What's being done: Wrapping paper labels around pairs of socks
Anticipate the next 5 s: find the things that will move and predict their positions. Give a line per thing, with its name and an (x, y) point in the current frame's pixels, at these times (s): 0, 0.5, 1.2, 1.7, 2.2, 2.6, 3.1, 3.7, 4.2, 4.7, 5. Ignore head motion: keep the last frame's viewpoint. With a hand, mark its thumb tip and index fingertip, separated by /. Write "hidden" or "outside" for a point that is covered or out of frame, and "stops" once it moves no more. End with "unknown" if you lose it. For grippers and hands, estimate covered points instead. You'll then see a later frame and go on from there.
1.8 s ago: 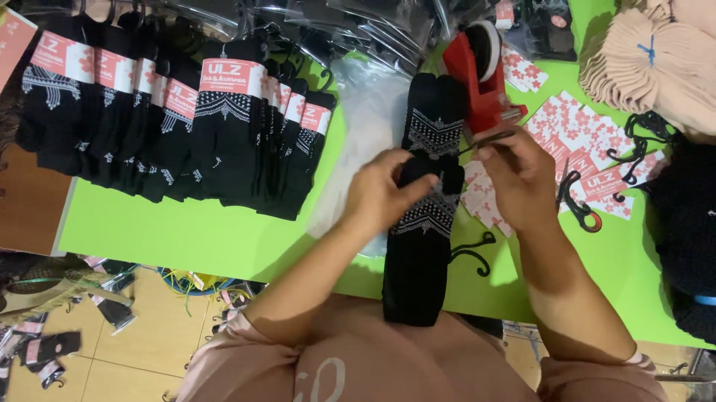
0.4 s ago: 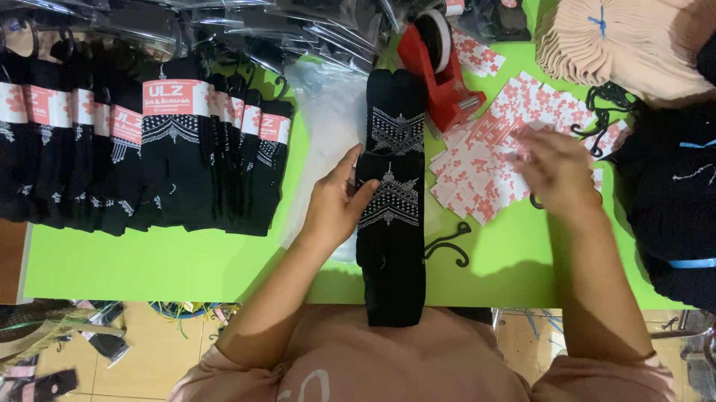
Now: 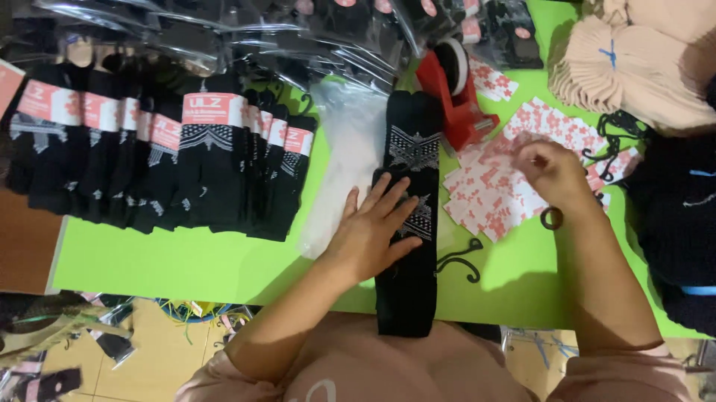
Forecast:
black patterned sock pair: (407, 223) (404, 221) (406, 213) (411, 174) (411, 174) (409, 175) (409, 174) (408, 175) (308, 164) (193, 146) (193, 146)
black patterned sock pair: (414, 132) (414, 132) (414, 132) (414, 132) (414, 132) (414, 132) (414, 132) (414, 132) (414, 132) (414, 132) (406, 210)
pink floral paper label: (509, 151) (404, 199) (408, 195) (406, 216) (412, 212) (414, 217) (414, 215) (416, 215) (313, 121) (190, 95) (190, 95)
left hand: (418, 240)/(412, 201) (358, 197)/(352, 169) (392, 200)/(386, 172) (377, 227)/(388, 224) (399, 227)/(407, 203) (401, 230)/(408, 213) (402, 231)/(411, 209) (403, 229)/(411, 207) (290, 164)/(270, 128) (192, 126)/(165, 99) (339, 184)/(338, 166)
right hand: (515, 165)/(514, 157) (447, 203)/(440, 185) (434, 193)/(435, 169) (467, 219)/(448, 214) (418, 217)/(425, 206) (478, 114)/(480, 109) (488, 141)/(484, 144) (442, 203)/(453, 191) (441, 152)/(432, 126) (428, 117)/(415, 77) (419, 95)/(414, 84)

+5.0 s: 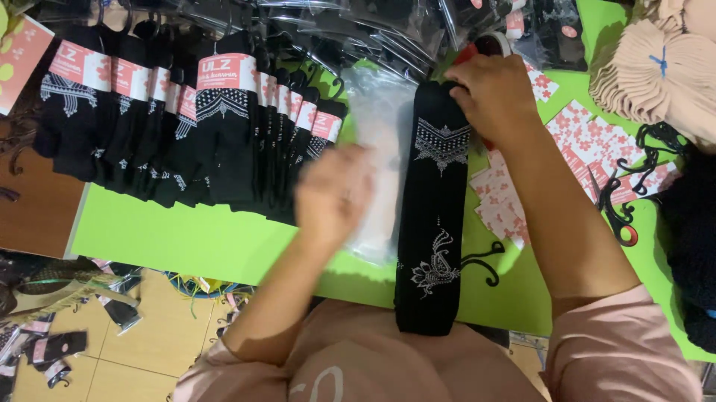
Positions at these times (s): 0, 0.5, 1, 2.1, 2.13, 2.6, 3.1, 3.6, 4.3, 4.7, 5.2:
black patterned sock pair: (432, 207) (433, 197) (443, 185) (441, 222) (442, 223) (448, 230) (443, 225) (445, 218) stops
pink floral paper label: hidden hidden hidden hidden hidden hidden hidden (538, 193) (546, 157) (475, 235) (443, 207)
black plastic hanger hook: (482, 261) (482, 261) (482, 261) (497, 173) (493, 178) (476, 184) (457, 170) (456, 154) stops
left hand: (371, 175)/(372, 157) (435, 227)/(434, 209) (421, 165)/(425, 160) (448, 200)/(434, 178) (451, 200)/(439, 179) (454, 198)/(443, 179) (444, 192)/(436, 174) (425, 201)/(410, 163) (423, 205)/(425, 184) (456, 254)/(462, 226) (398, 199)/(410, 189)
right hand: (456, 89)/(451, 77) (459, 81)/(451, 61) (501, 201)/(487, 185) (508, 182)/(501, 172) (495, 182)/(487, 173) (491, 183)/(478, 182) (495, 179)/(483, 170) (513, 214)/(517, 203) (522, 182)/(519, 173) (463, 273)/(453, 242) (484, 226)/(475, 202)

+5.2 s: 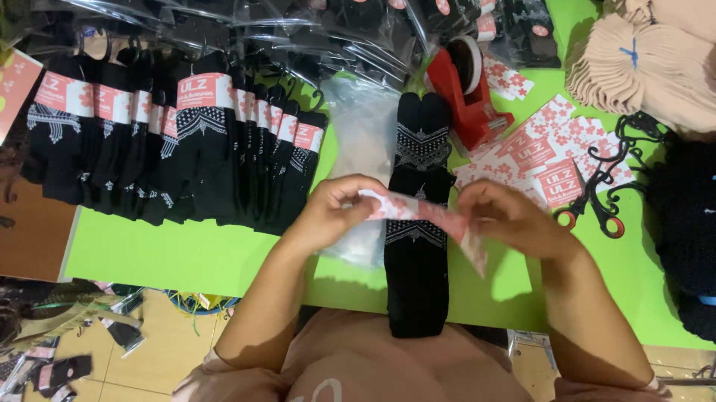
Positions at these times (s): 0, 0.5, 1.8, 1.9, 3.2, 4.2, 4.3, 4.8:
black patterned sock pair: (417, 227) (417, 227) (414, 227) (416, 228) (427, 169) (425, 171) (424, 170) (425, 185)
black plastic hanger hook: (434, 159) (434, 159) (436, 164) (438, 164) (416, 252) (424, 256) (424, 256) hidden
left hand: (379, 207)/(390, 196) (367, 193)/(378, 188) (407, 207)/(396, 199) (405, 207)/(399, 194) (419, 226)/(425, 204) (418, 228)/(425, 206) (418, 229)/(425, 207) (395, 191)/(414, 176)
right hand: (466, 228)/(456, 205) (471, 196)/(455, 193) (438, 206)/(449, 176) (443, 208)/(453, 176) (427, 228)/(429, 203) (473, 180)/(457, 160) (439, 210)/(429, 165) (456, 208)/(436, 202)

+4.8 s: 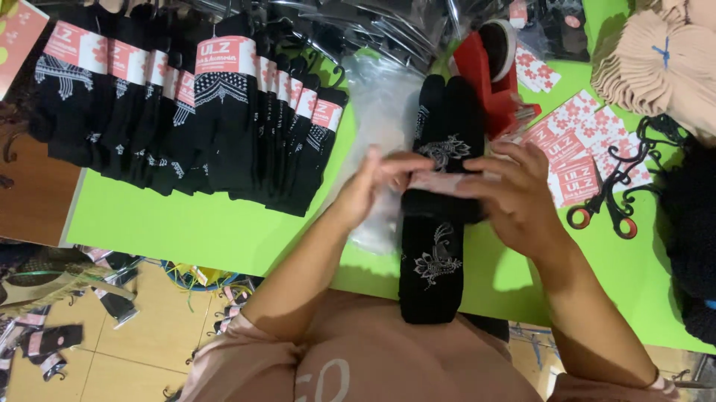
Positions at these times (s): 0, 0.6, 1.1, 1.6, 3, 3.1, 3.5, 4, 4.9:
black patterned sock pair: (447, 168) (307, 137) stops
black patterned sock pair: (432, 271) (434, 198) (448, 187) (437, 205) (445, 225) (452, 225) (442, 212) stops
pink floral paper label: (445, 184) (311, 99) stops
pink floral paper label: hidden hidden hidden hidden hidden hidden hidden (541, 155) (474, 243)
black plastic hanger hook: hidden hidden hidden hidden (474, 186) (464, 190) (451, 152) stops
left hand: (415, 171)/(434, 158) (301, 142)/(300, 94) (427, 160)/(418, 161) (448, 222)/(458, 183) (459, 193)/(453, 177) (466, 196)/(462, 180) (434, 184)/(422, 143) (422, 217)/(399, 216) (457, 254)/(457, 245)
right hand: (478, 193)/(457, 185) (459, 93)/(453, 64) (505, 130)/(516, 106) (528, 227)/(523, 226) (491, 175)/(483, 179) (485, 182)/(476, 184) (546, 189)/(542, 168) (521, 200)/(524, 172) (490, 255)/(477, 238)

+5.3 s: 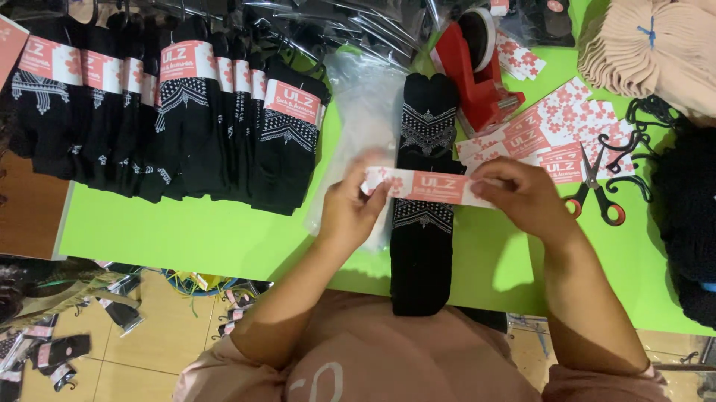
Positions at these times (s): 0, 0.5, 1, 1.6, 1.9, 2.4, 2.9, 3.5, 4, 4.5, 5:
black patterned sock pair: (424, 216) (435, 212) (440, 214) (437, 155) (436, 154) (436, 150) (433, 148) (431, 152) (432, 149) (428, 188) (313, 119)
black patterned sock pair: (428, 114) (428, 114) (428, 114) (428, 114) (428, 114) (428, 114) (428, 114) (428, 114) (428, 114) (428, 114) (439, 200)
pink floral paper label: (434, 186) (436, 187) (444, 195) (430, 203) (427, 200) (435, 191) (437, 195) (436, 198) (438, 197) (403, 153) (303, 103)
black plastic hanger hook: (436, 148) (442, 148) (436, 187) (429, 242) (426, 238) (429, 235) (431, 232) (429, 236) hidden hidden hidden
left hand: (386, 188)/(376, 160) (412, 190)/(405, 183) (421, 198)/(410, 172) (410, 215)/(416, 206) (417, 206)/(415, 187) (424, 205)/(427, 174) (426, 210)/(434, 187) (428, 212)/(434, 189) (429, 206)/(435, 185) (404, 187)/(393, 145) (311, 134)/(304, 128)
right hand: (476, 191)/(472, 179) (456, 190)/(468, 151) (470, 198)/(482, 174) (488, 208)/(474, 203) (446, 207)/(436, 196) (443, 215)/(443, 183) (504, 96)/(509, 82) (501, 142)/(491, 137) (470, 203)/(463, 182) (453, 181)/(429, 149) (465, 225)/(459, 184)

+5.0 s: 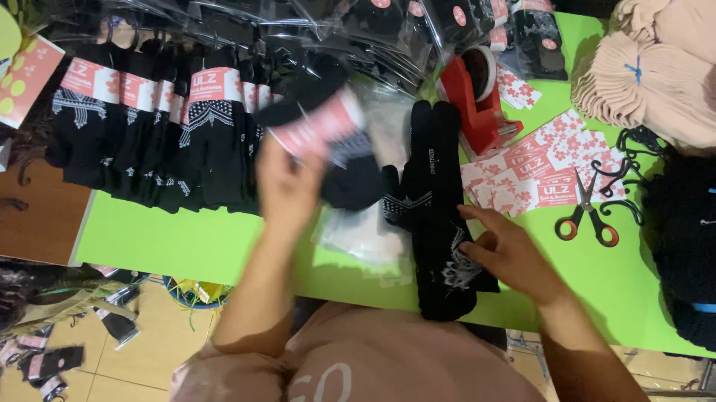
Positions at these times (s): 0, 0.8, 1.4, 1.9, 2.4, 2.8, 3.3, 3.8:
black patterned sock pair: (327, 140) (274, 135) stops
black patterned sock pair: (441, 218) (438, 208) (437, 201) (456, 124) (461, 117) (452, 155) (442, 210) (442, 206)
pink floral paper label: (318, 125) (258, 102) stops
left hand: (325, 153)/(319, 148) (403, 208)/(391, 182) (432, 166)/(396, 119) (431, 219)/(432, 203) (410, 211)/(394, 190) (428, 252)/(401, 259) (397, 162)/(422, 138) (404, 168)/(417, 151)
right hand: (466, 241)/(461, 203) (456, 118)/(434, 99) (444, 97)/(449, 83) unknown

